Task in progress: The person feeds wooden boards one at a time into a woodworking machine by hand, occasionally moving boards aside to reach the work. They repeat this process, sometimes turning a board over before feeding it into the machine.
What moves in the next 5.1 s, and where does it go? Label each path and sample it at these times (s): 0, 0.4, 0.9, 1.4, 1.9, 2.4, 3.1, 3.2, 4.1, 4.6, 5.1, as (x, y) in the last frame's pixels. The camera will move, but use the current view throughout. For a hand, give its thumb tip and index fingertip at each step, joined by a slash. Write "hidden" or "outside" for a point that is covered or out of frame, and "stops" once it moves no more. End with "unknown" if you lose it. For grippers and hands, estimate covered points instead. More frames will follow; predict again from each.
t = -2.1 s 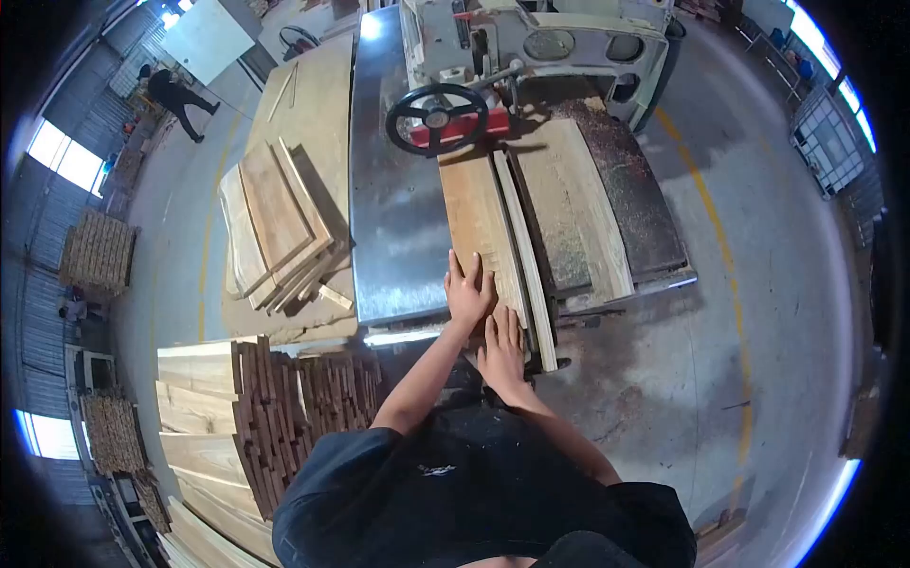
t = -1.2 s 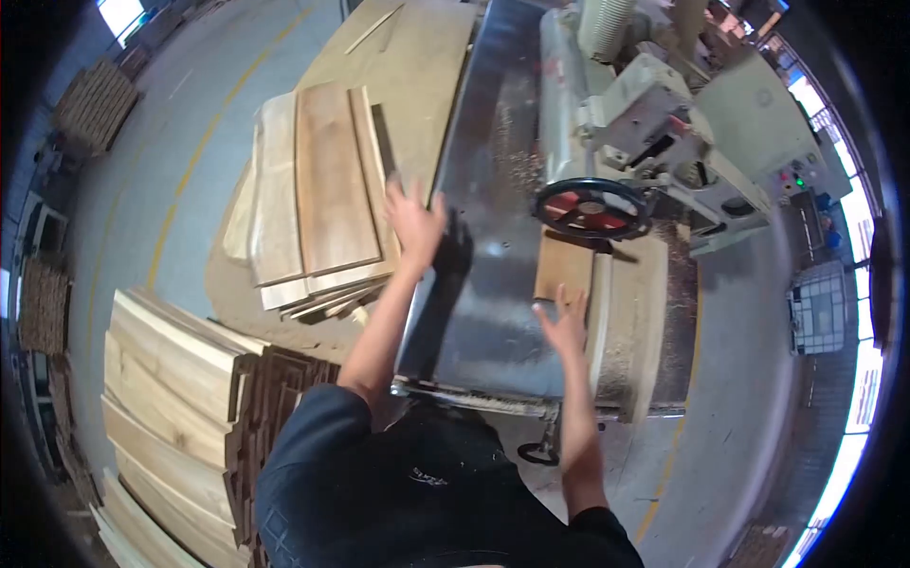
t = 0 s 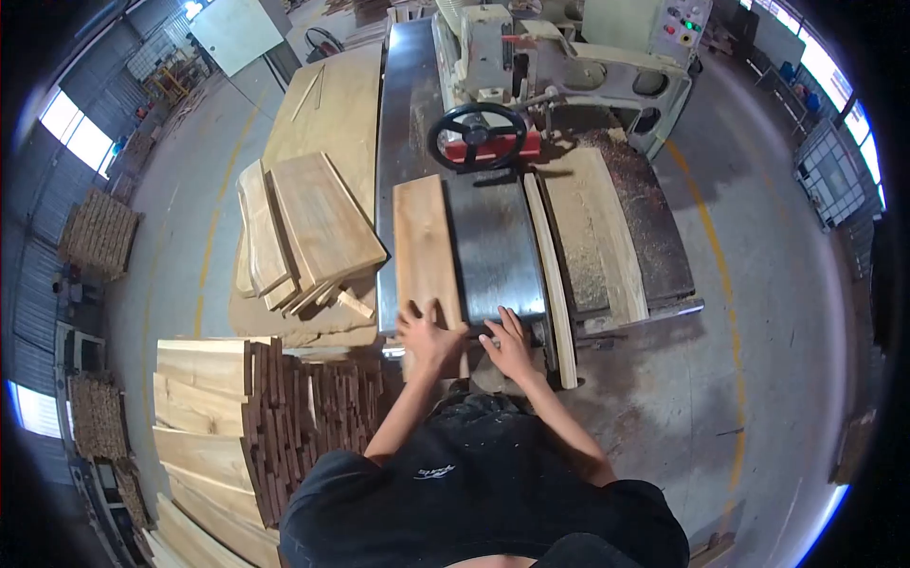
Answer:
reddish-brown wooden board: (427, 267) (497, 278) (505, 246) (502, 231) (502, 238) stops
left hand: (464, 328)/(434, 301) (515, 330)/(487, 303) (520, 268)/(492, 247) (507, 236)/(485, 218) (465, 380)/(458, 383) (466, 364)/(462, 361) (426, 399)/(421, 406) (417, 400)/(412, 409) (414, 468)/(416, 477) (425, 495)/(429, 494) (432, 498)/(438, 480)
right hand: (482, 339)/(486, 320) (503, 384)/(506, 362) (505, 358)/(516, 323) (497, 324)/(510, 290) (516, 397)/(513, 398) (507, 389)/(514, 393) (562, 391)/(566, 396) (565, 392)/(569, 395) unknown

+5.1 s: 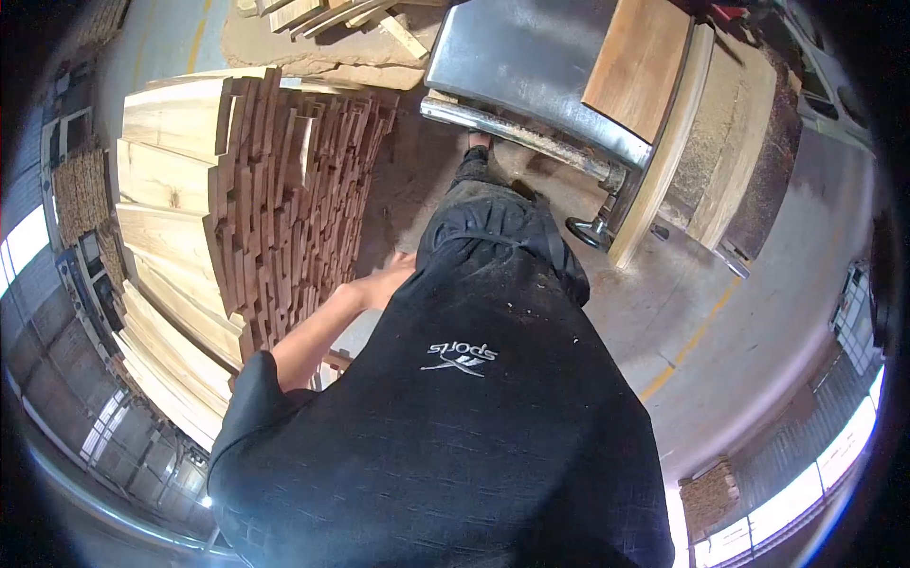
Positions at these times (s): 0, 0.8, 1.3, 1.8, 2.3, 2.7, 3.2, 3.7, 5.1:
left hand: (420, 312)/(431, 287) (426, 272)/(428, 273) (431, 249)/(439, 253) (435, 269)/(434, 268) (409, 200)/(403, 195) (633, 84)/(624, 51) (622, 85)/(631, 53) (615, 79)/(630, 52) (617, 77)/(607, 37)

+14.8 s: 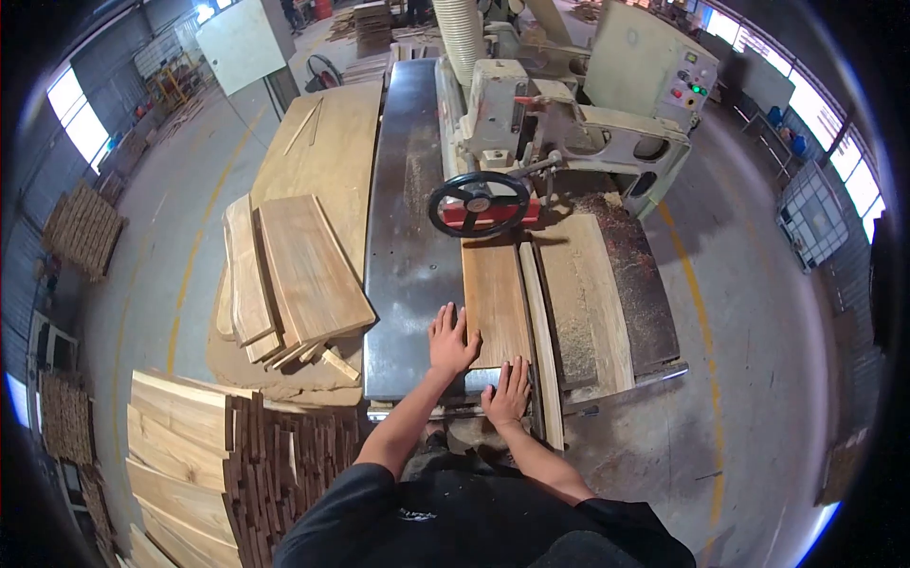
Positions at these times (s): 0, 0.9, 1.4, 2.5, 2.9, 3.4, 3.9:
reddish-brown wooden board: (495, 302) (486, 273) (478, 246) hidden hidden hidden hidden
wide pale wooden board: (313, 267) (313, 267) (320, 270) (491, 338) (485, 272) (424, 230) (415, 93)
narrow orange-brown plank: hidden hidden hidden hidden (406, 135) (364, 257) (400, 322)
left hand: (478, 331)/(463, 309) (443, 280)/(436, 263) (334, 287)/(309, 279) (485, 392)/(463, 371) (489, 332)/(468, 315) (397, 277)/(380, 259) (399, 317)/(414, 320)
right hand: (489, 387)/(507, 362) (480, 339)/(504, 310) (481, 309)/(491, 289) (492, 441)/(507, 410) (482, 401)/(512, 371) (471, 336)/(503, 303) (435, 362)/(435, 355)

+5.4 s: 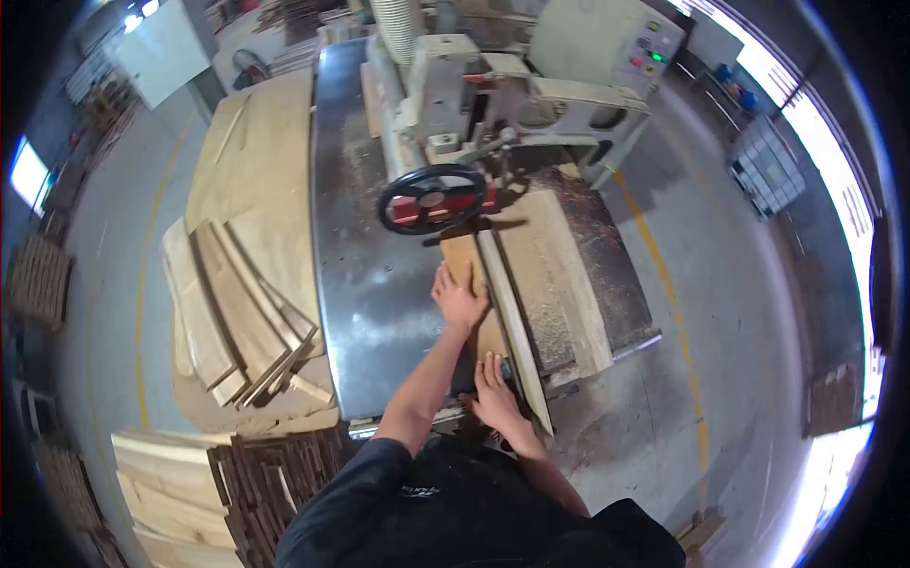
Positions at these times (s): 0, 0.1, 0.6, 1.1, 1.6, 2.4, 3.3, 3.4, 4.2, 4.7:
narrow orange-brown plank: (475, 301) (472, 300) (471, 299) (475, 302) (478, 299) (477, 296) (449, 258) (452, 251) hidden hidden
narrow tan plank: hidden hidden hidden hidden hidden hidden hidden hidden (307, 146) (385, 294)
left hand: (483, 284)/(469, 261) (482, 285)/(468, 261) (482, 285)/(467, 261) (484, 285)/(468, 261) (484, 286)/(468, 261) (482, 287)/(467, 262) (409, 348)/(406, 337) (405, 356)/(402, 346) (327, 225)/(312, 214) (365, 355)/(349, 340)
right hand: (466, 398)/(482, 362) (461, 398)/(482, 362) (459, 408)/(481, 362) (472, 383)/(480, 362) (472, 384)/(480, 361) (472, 383)/(480, 360) (442, 299)/(457, 279) (446, 272)/(459, 259) (449, 345)/(450, 335) (453, 374)/(454, 364)

